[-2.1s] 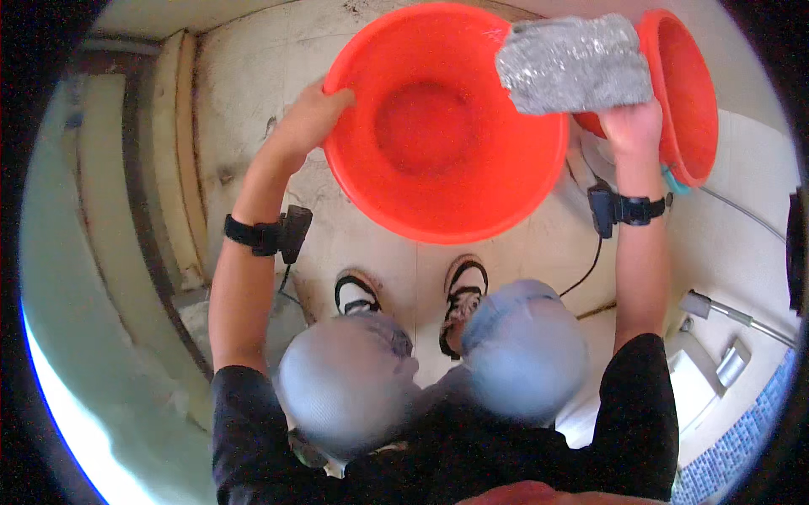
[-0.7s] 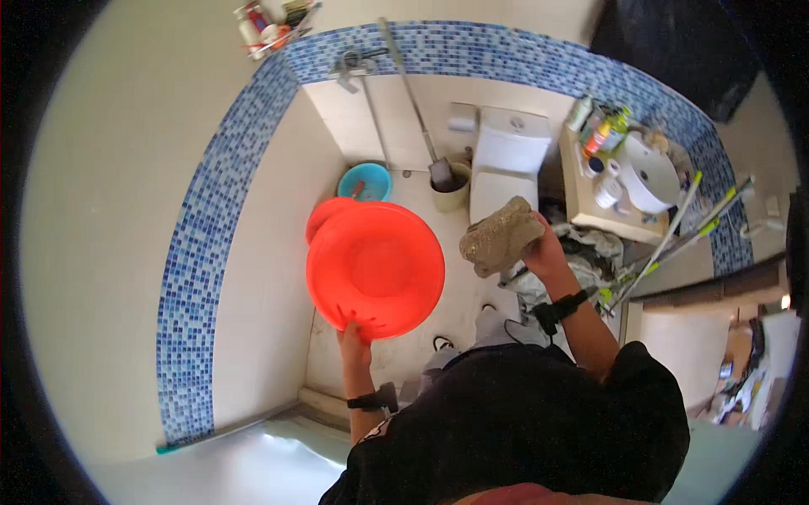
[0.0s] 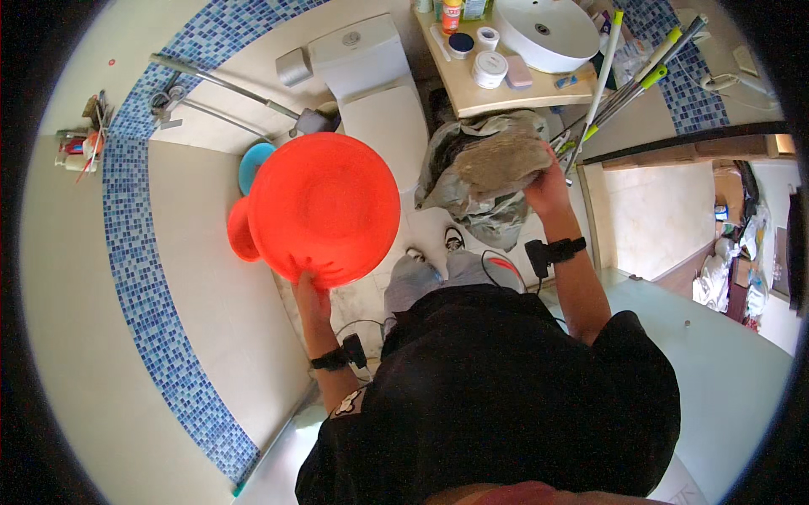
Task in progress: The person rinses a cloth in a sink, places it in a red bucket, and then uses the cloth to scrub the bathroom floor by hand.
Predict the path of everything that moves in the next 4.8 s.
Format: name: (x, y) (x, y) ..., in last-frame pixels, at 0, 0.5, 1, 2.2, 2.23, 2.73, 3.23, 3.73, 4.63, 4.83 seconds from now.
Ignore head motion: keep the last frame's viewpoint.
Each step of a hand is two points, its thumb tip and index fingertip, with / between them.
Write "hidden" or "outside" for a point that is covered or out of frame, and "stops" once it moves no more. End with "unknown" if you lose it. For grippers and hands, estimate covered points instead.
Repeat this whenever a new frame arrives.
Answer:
red plastic bucket: (324, 210) (361, 150) (359, 139) (478, 65) (486, 60) (543, 46) (571, 24) (567, 27) (564, 8) (561, 5)
grey cleaning cloth: (502, 164) (581, 152) (597, 130) (567, 20) (567, 20) (567, 20) (567, 20) hidden hidden hidden
left hand: (313, 271)/(297, 250) (332, 197)/(321, 180) (329, 188)/(317, 169) (474, 107)/(449, 100) (480, 98)/(455, 92) (500, 35)/(497, 39) outside outside outside outside
right hand: (540, 148)/(526, 141) (624, 154)/(610, 138) (642, 134)/(629, 118) outside outside outside (606, 21)/(597, 13) (612, 19)/(599, 19) outside outside

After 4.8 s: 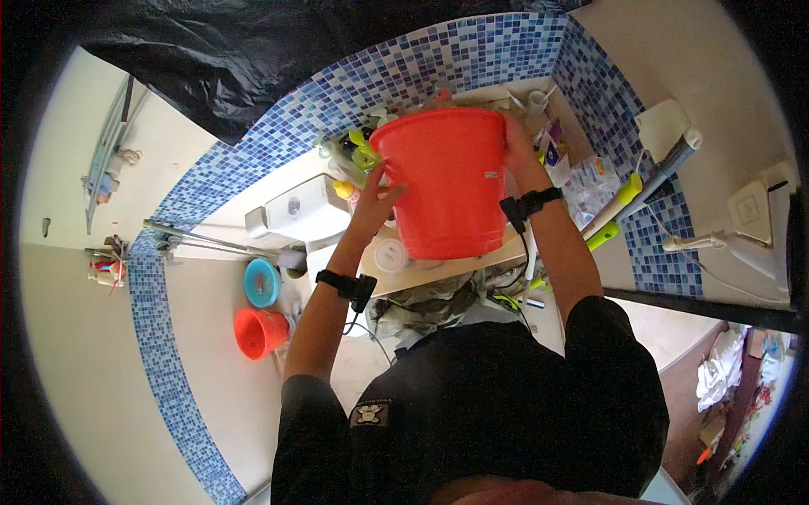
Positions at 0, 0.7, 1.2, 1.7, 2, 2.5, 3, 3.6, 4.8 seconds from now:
red plastic bucket: (445, 182) (447, 186) (447, 186) (448, 186) (448, 187) (449, 187) (444, 188) (444, 228) (363, 312)
left hand: (405, 189)/(387, 164) (415, 197)/(388, 170) (415, 196)/(387, 171) (416, 197)/(388, 172) (417, 197)/(389, 172) (416, 198)/(388, 172) (414, 197)/(383, 167) (380, 226)/(374, 211) (328, 361)/(323, 350)
right hand: (502, 113)/(488, 112) (503, 114)/(501, 116) (504, 114)/(501, 117) (508, 118)/(500, 118) (509, 118)/(502, 118) (508, 119)/(500, 119) (496, 119)/(493, 122) (496, 182)/(497, 170) (469, 198)/(472, 177)

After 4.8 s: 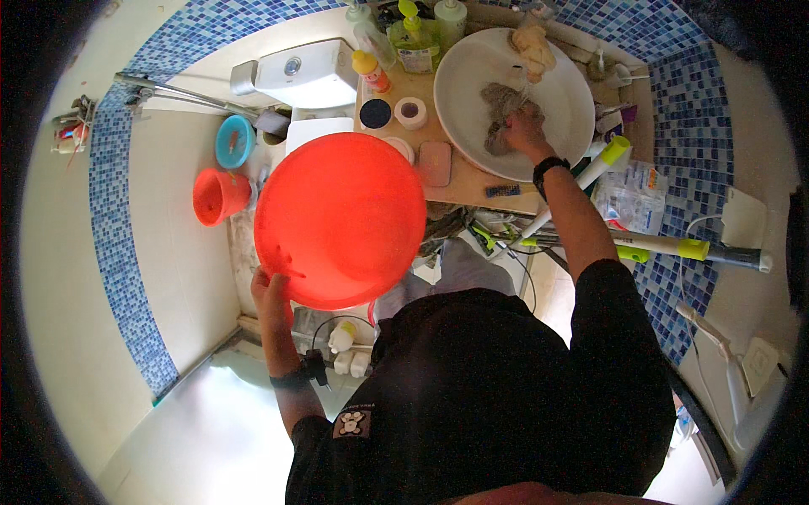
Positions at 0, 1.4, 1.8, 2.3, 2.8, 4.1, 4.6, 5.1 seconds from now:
red plastic bucket: (340, 220) (341, 186) (346, 179) stops
grey cleaning cloth: (507, 116) (510, 125) (528, 108) (515, 116) (512, 122) (525, 113) (512, 120) (524, 119)
left hand: (284, 272)/(281, 256) (299, 230)/(296, 218) (302, 226)/(299, 218) (300, 223)/(297, 216) (303, 221)/(300, 216) (303, 225)/(299, 217) (301, 224)/(299, 217) (303, 218)/(300, 215)
right hand: (503, 128)/(515, 107) (517, 107)/(524, 109) (579, 85)/(570, 82) (504, 110)/(514, 87) (509, 112)/(518, 94) (518, 100)/(533, 90) (504, 121)/(525, 101) (524, 104)/(532, 96)

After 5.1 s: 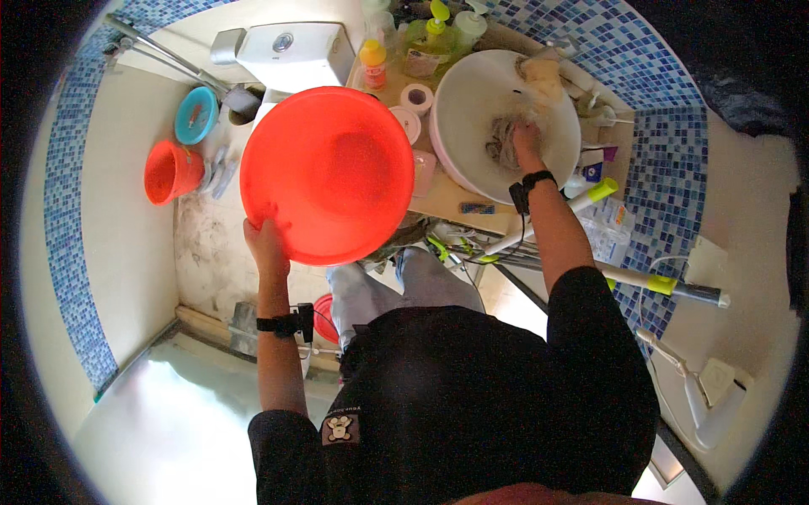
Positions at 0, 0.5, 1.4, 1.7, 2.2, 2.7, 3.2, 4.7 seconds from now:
grey cleaning cloth: (507, 141) (529, 140) (513, 138) (515, 132) (508, 138) (519, 135) (493, 158) (510, 152)
right hand: (511, 127)/(519, 120) (572, 123)/(569, 125) (527, 124)/(544, 124) (536, 139)/(545, 151) (497, 124)/(515, 113) (531, 141)/(547, 144) (487, 153)/(501, 133) (517, 167)/(536, 166)

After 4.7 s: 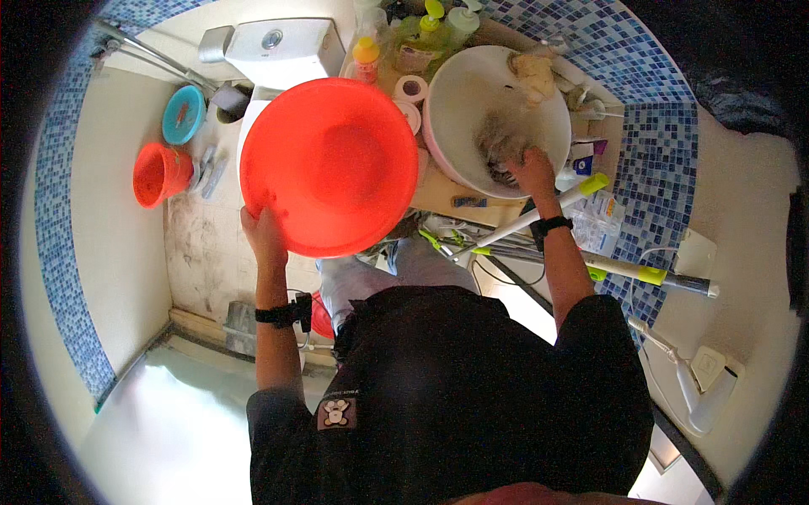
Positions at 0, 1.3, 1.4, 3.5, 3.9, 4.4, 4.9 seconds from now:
grey cleaning cloth: (502, 146) (496, 157) (496, 157) (506, 137) (511, 135) (521, 128) (512, 139)
left hand: (269, 207)/(267, 199) (269, 204)/(267, 199) (269, 204)/(267, 199) (253, 200)/(247, 197) (272, 197)/(273, 187) (388, 168)/(369, 140) (516, 104)/(525, 104)
right hand: (508, 161)/(527, 160) (529, 116)/(535, 110) (540, 107)/(549, 99) (515, 125)/(522, 120) (527, 123)/(534, 117) (550, 121)/(545, 112) (541, 127)/(529, 124)

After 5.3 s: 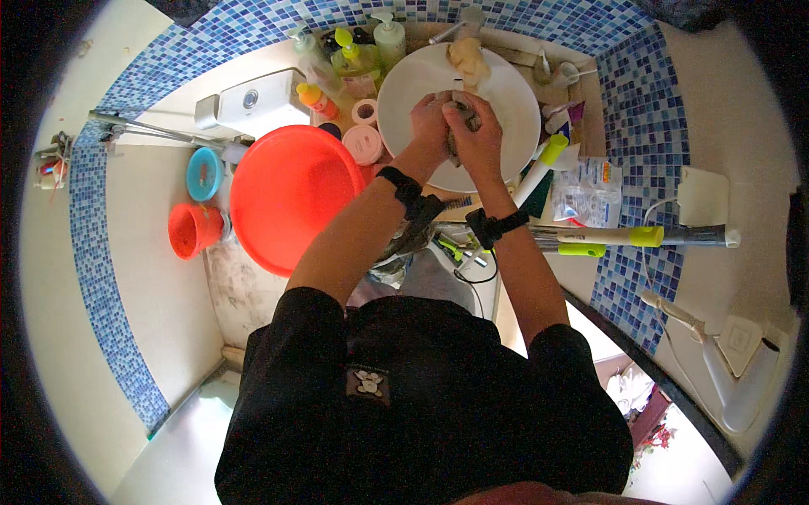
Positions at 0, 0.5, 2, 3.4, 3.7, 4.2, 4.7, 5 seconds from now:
red plastic bucket: (298, 199) (298, 199) (298, 199) (298, 199) (318, 194) (343, 238) (299, 250) (250, 206)
grey cleaning cloth: (458, 122) (466, 120) (468, 112) (489, 149) (349, 182) (351, 255) (327, 286) (369, 259)
left hand: (448, 96)/(456, 91) (456, 101)/(457, 110) (440, 90)/(466, 96) (269, 165)/(246, 159) (271, 243)/(268, 234) (296, 296)/(284, 265) (269, 316)/(259, 289) (235, 287)/(212, 258)
right hand: (448, 109)/(458, 100) (461, 105)/(470, 109) (461, 104)/(475, 98) (487, 142)/(512, 128) (350, 207)/(347, 165) (359, 269)/(339, 249) (335, 300)/(327, 277) (376, 260)/(382, 221)

